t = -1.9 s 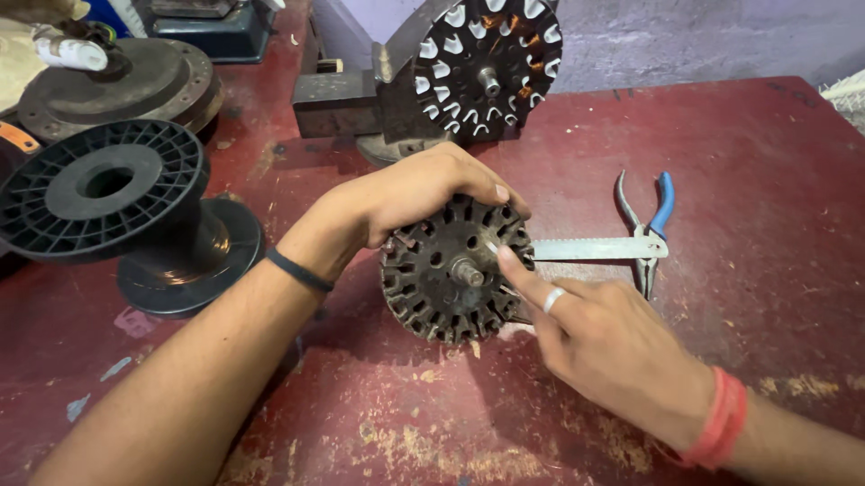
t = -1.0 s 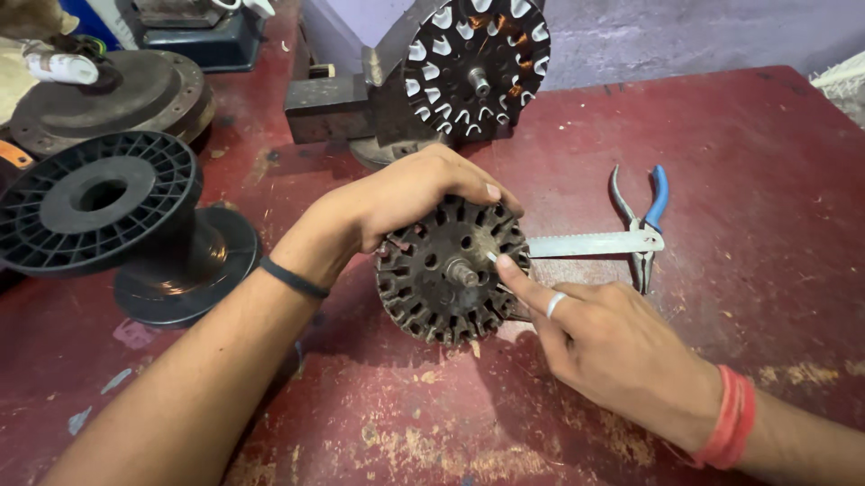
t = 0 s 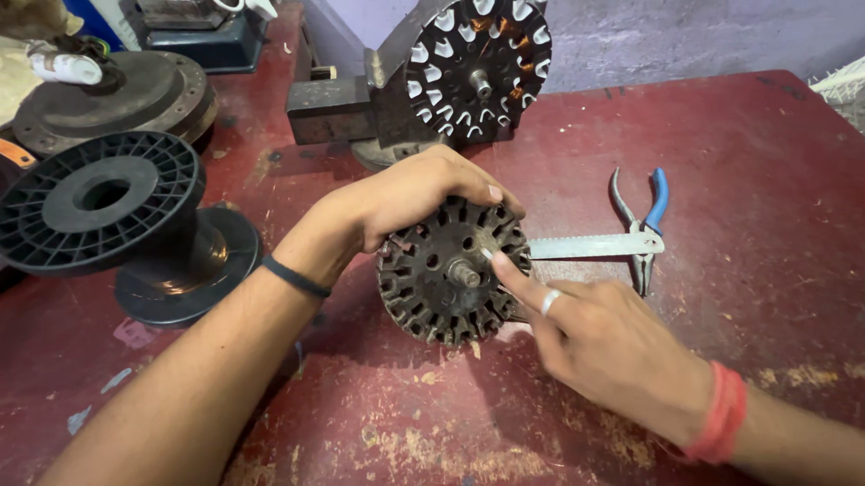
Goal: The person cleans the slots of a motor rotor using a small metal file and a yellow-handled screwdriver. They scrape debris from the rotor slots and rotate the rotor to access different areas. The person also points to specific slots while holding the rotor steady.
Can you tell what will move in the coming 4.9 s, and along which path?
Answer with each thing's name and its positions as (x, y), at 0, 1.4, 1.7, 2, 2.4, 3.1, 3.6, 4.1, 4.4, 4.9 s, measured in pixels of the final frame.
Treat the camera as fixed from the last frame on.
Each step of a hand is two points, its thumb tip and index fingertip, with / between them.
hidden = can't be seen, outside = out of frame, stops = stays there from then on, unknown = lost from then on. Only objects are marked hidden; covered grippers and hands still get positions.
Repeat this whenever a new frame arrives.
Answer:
yellow-handled screwdriver: (487, 254) (474, 236) (475, 241) (490, 256) (491, 253) (492, 260) (477, 242) (491, 254) (488, 248) (482, 244)

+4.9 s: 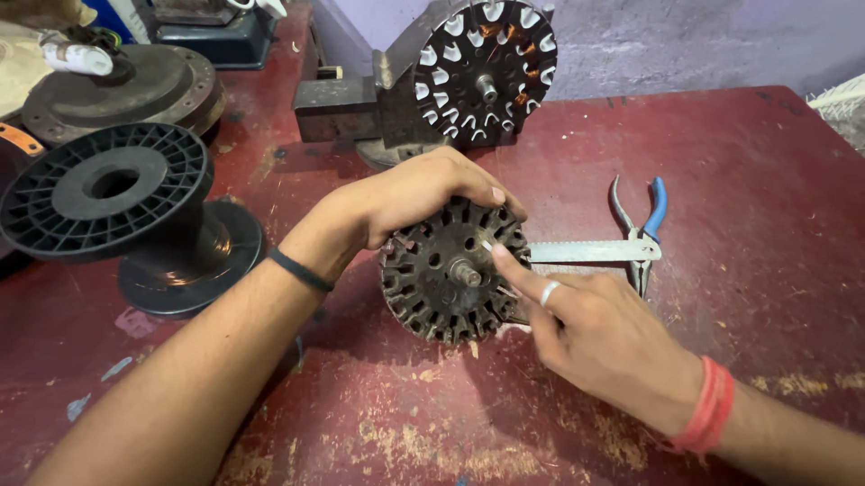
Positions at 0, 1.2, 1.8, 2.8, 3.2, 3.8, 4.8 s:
yellow-handled screwdriver: (487, 246) (481, 241) (475, 228) (781, 276) (861, 268) (646, 170) (688, 276)
left hand: (491, 201)/(518, 217) (494, 201)/(520, 215) (497, 200)/(522, 213) (403, 23)/(409, 100) (446, 145)/(450, 161) (472, 119)/(503, 62) (424, 70)/(433, 69)
right hand: (529, 307)/(491, 250) (526, 300)/(487, 244) (524, 290)/(486, 237) (788, 122)/(741, 162) (652, 181)/(667, 217) (650, 190)/(643, 170) (740, 181)/(704, 148)

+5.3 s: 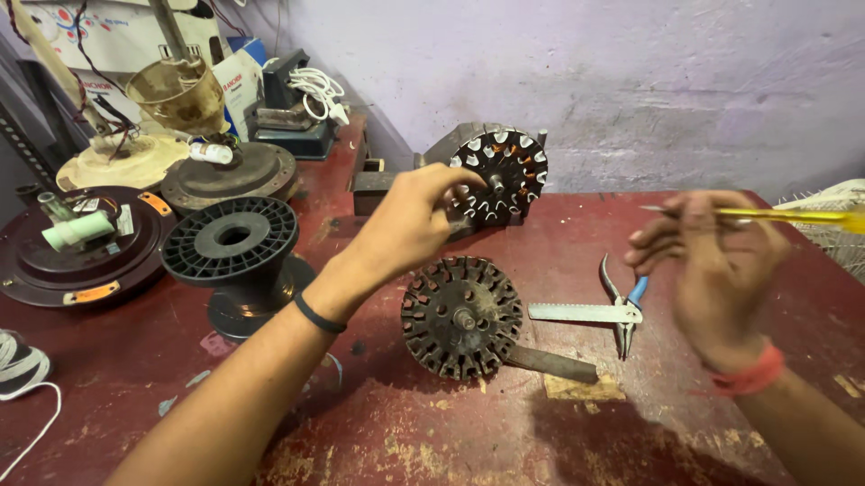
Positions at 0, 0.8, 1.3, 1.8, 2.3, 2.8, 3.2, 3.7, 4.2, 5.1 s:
yellow-handled screwdriver: (784, 216) (581, 371) (579, 365) (577, 371) (574, 378) (574, 381) (575, 381) (570, 381) (564, 380) (564, 387)
left hand: (456, 203)/(486, 177) (483, 267)/(491, 272) (486, 277)/(497, 274) (486, 279)/(499, 276) (485, 276)/(496, 276) (474, 259)/(495, 273) (474, 259)/(494, 274) (488, 270)/(498, 277) (490, 274)/(498, 278) (487, 263)/(496, 279)
right hand: (699, 195)/(666, 205) (520, 319)/(515, 307) (507, 312)/(509, 306) (501, 316)/(508, 312) stops

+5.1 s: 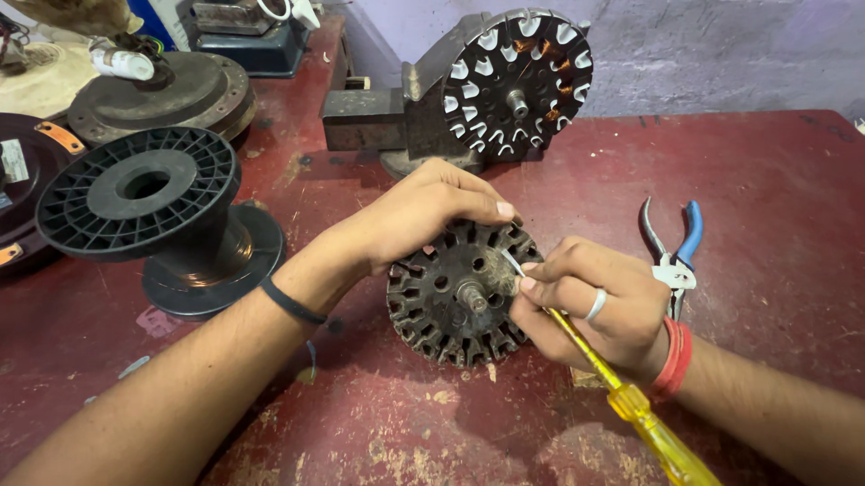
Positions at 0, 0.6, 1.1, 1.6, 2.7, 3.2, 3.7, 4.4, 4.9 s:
yellow-handled screwdriver: (612, 381) (620, 375) (619, 378) (619, 382) (624, 372) (619, 386) (618, 386) (620, 385) (632, 371)
left hand: (506, 209)/(515, 230) (489, 190)/(517, 220) (486, 201)/(515, 222) stops

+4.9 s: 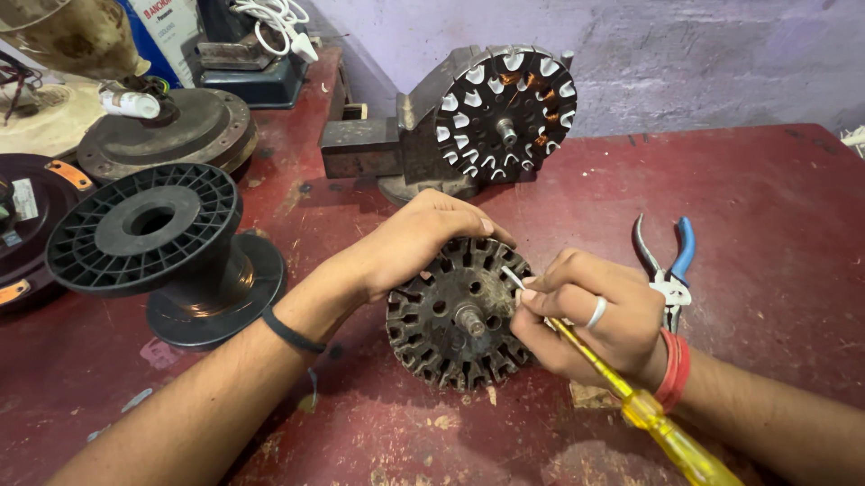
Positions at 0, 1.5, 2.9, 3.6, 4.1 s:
yellow-handled screwdriver: (623, 389) (618, 395) (623, 397) (628, 413) (668, 370)
left hand: (483, 224)/(509, 244) (503, 247)/(514, 251) (503, 247)/(516, 249) (500, 244)/(515, 249) (498, 240)/(510, 247)
right hand: (513, 306)/(529, 305) (518, 300)/(534, 302) (522, 298)/(541, 302) (518, 327)/(527, 329) (598, 251)/(588, 248)

